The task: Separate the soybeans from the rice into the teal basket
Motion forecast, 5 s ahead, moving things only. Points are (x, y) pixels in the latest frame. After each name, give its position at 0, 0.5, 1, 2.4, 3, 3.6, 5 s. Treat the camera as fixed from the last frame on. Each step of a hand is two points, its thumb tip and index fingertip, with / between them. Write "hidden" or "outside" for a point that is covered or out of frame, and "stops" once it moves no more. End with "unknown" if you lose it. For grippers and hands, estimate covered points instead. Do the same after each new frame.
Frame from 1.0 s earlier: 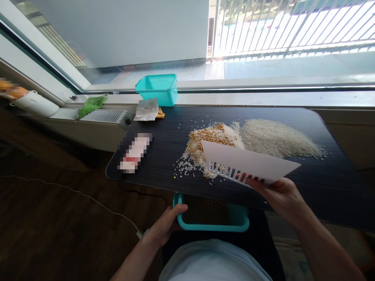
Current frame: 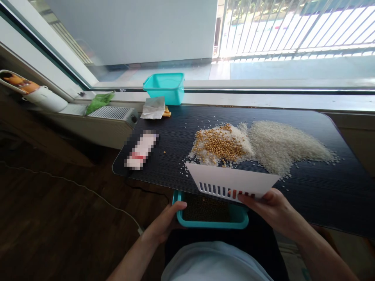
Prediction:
white slotted plastic scraper: (231, 183) (183, 133) (187, 163) (246, 177) (284, 187) (281, 171) (269, 184)
teal basket with soybeans: (211, 211) (181, 201) (168, 200) (217, 219) (232, 224) (235, 226) (236, 226)
left hand: (187, 202)/(190, 204) (160, 198)/(165, 199) (149, 200)/(153, 202) (192, 208)/(194, 206) (205, 210)/(205, 206) (208, 210)/(208, 208) (210, 210)/(209, 210)
right hand: (239, 197)/(233, 193) (183, 146)/(185, 151) (189, 177)/(190, 177) (247, 195)/(241, 191) (277, 202)/(275, 198) (279, 185)/(273, 182) (273, 200)/(265, 195)

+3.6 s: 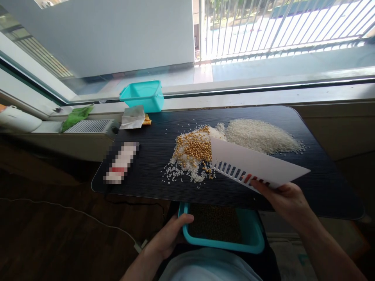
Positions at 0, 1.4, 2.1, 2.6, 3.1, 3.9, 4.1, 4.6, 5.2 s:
white slotted plastic scraper: (253, 166) (244, 180) (258, 196) (224, 182) (243, 178) (257, 171) (252, 176) (235, 193) (222, 200)
right hand: (250, 180)/(248, 178) (247, 195)/(242, 191) (258, 211)/(256, 204) (223, 197)/(220, 191) (238, 195)/(239, 189) (248, 188)/(250, 185) (245, 192)/(246, 188) (235, 207)/(233, 201) (223, 214)/(219, 208)

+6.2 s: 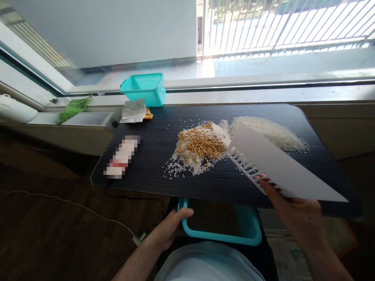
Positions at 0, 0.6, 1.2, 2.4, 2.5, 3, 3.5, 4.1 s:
white slotted plastic scraper: (274, 165) (238, 164) (253, 171) (238, 165) (239, 166) (216, 170) (196, 207) (220, 171)
teal basket with soybeans: (220, 221) (220, 220) (220, 221) (203, 214) (203, 214) (184, 207) (182, 212) (209, 216)
left hand: (194, 209)/(196, 209) (191, 209)/(195, 210) (192, 209)/(196, 209) (178, 205)/(181, 208) (179, 205)/(182, 208) (161, 203)/(166, 204) (157, 209)/(162, 207) (184, 206)/(187, 208)
right hand: (259, 182)/(261, 183) (239, 179)/(235, 173) (248, 187)/(247, 181) (234, 182)/(234, 177) (234, 183)/(234, 179) (213, 186)/(212, 180) (208, 209)/(196, 207) (229, 178)/(221, 173)

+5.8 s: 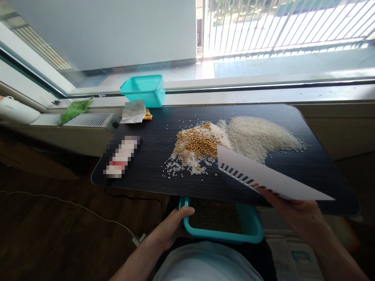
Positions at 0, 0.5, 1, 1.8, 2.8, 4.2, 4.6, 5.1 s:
white slotted plastic scraper: (265, 177) (256, 183) (233, 158) (229, 160) (230, 167) (176, 148) (161, 139) (151, 159)
teal basket with soybeans: (221, 219) (221, 221) (214, 216) (206, 212) (204, 211) (176, 206) (168, 204) (155, 206)
left hand: (194, 207)/(196, 208) (193, 208)/(196, 208) (187, 206)/(191, 205) (181, 203)/(185, 205) (180, 204)/(184, 206) (153, 204)/(159, 206) (145, 206)/(153, 204) (134, 208)/(139, 208)
right hand: (260, 192)/(258, 186) (252, 194)/(250, 187) (230, 175)/(231, 173) (229, 176)/(230, 177) (231, 184)/(231, 183) (183, 158)/(182, 159) (170, 147)/(175, 149) (156, 167)/(156, 167)

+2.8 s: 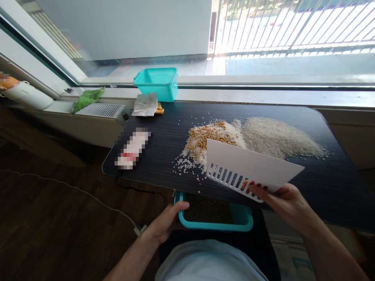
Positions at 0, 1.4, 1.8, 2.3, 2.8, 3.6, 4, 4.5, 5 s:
white slotted plastic scraper: (247, 169) (189, 145) (174, 135) (163, 155) (174, 176) (243, 185) (280, 166) (279, 168) (256, 169)
teal basket with soybeans: (213, 212) (185, 203) (176, 201) (163, 201) (175, 205) (207, 211) (216, 214) (228, 220) (229, 220)
left hand: (189, 202)/(192, 204) (162, 199)/(166, 202) (154, 200)/(160, 199) (143, 202)/(147, 202) (155, 205)/(159, 205) (184, 200)/(188, 200) (194, 201)/(196, 200) (203, 204)/(205, 207) (203, 204)/(205, 205)
right hand: (249, 188)/(246, 186) (197, 156)/(195, 157) (183, 143)/(186, 146) (168, 163)/(167, 163) (182, 187)/(173, 181) (257, 200)/(246, 185) (285, 181)/(274, 176) (273, 184)/(269, 182) (254, 182)/(250, 174)

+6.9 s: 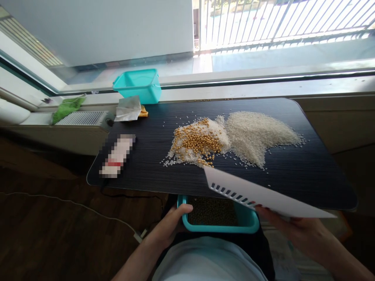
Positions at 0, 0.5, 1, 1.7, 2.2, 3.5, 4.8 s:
white slotted plastic scraper: hidden (249, 168) (237, 163) (245, 166) (246, 169) (215, 177) (245, 144)
teal basket with soybeans: (218, 214) (217, 213) (217, 214) (216, 213) (215, 213) (190, 208) (211, 206)
left hand: (192, 204)/(196, 201) (191, 204)/(195, 203) (190, 204)/(194, 202) (191, 204)/(193, 201) (189, 203)/(192, 201) (165, 208)/(173, 199) (179, 204)/(185, 195)

